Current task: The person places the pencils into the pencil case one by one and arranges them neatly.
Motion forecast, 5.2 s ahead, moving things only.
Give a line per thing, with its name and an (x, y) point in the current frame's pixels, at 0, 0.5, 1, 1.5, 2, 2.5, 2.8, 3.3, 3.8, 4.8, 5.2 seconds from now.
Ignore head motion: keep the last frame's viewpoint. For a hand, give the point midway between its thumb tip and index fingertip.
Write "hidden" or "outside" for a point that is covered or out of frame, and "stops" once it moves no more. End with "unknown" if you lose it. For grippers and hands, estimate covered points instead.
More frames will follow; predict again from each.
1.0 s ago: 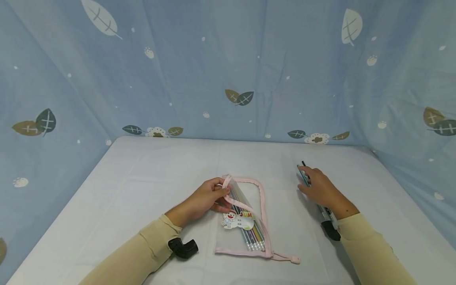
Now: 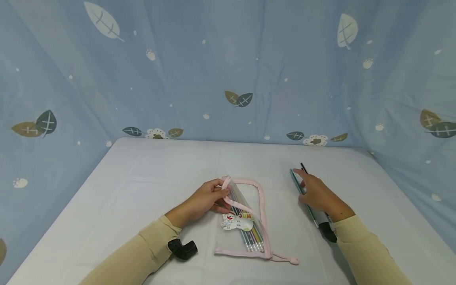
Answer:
teal striped pencil: (304, 197) (304, 193) (304, 192) (297, 191) (287, 192) (274, 193) (266, 193) (258, 197) (253, 201) (249, 209) (249, 209)
right hand: (297, 184) (299, 174) (300, 168) (294, 167) (283, 170) (270, 169) (260, 169) (252, 176) (244, 184) (240, 196) (241, 196)

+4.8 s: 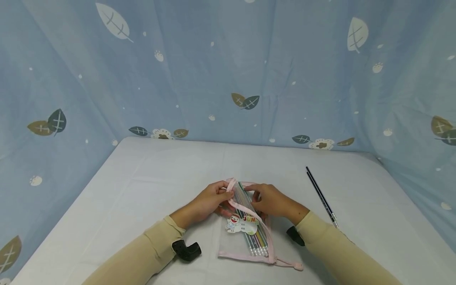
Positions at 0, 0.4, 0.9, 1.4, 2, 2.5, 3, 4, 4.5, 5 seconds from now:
black striped pencil: (321, 197) (321, 197) (321, 197) (321, 197) (321, 197) (321, 197) (321, 197) (310, 198) (311, 195) (312, 194)
right hand: (245, 198) (246, 198) (263, 193) (288, 186) (306, 179) (308, 183) (308, 183) (307, 188) (305, 182) (307, 173)

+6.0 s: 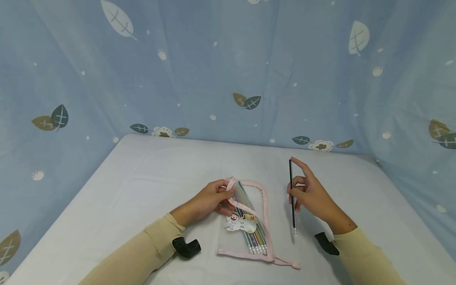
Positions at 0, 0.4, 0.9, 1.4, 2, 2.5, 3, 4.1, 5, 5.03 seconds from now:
black striped pencil: (293, 197) (282, 197) (268, 202) (261, 206) (257, 210) stops
right hand: (290, 173) (277, 173) (260, 179) (251, 186) (247, 194) (247, 195) (246, 198) (258, 195) (289, 180) (290, 179)

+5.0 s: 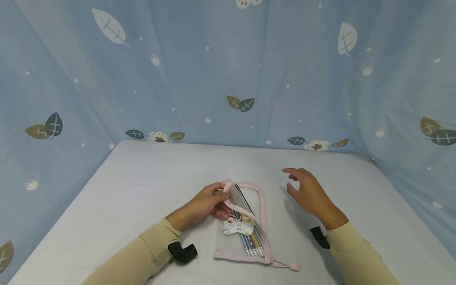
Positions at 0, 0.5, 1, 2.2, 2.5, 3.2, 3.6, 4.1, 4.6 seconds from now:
dark blue striped pencil: (315, 195) (315, 195) (315, 195) (311, 195) (312, 193) (305, 188) (298, 189) (279, 191) (269, 196)
right hand: (285, 179) (298, 174) (307, 176) (310, 184) (307, 182) (298, 171) (292, 172) (276, 175) (262, 184)

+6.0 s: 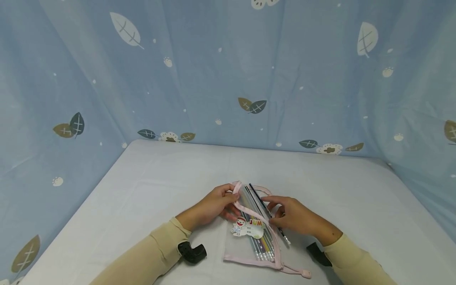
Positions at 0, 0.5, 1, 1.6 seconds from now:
left hand: (240, 197) (240, 197) (239, 192) (256, 180)
right hand: (264, 212) (263, 214) (273, 202) (299, 186)

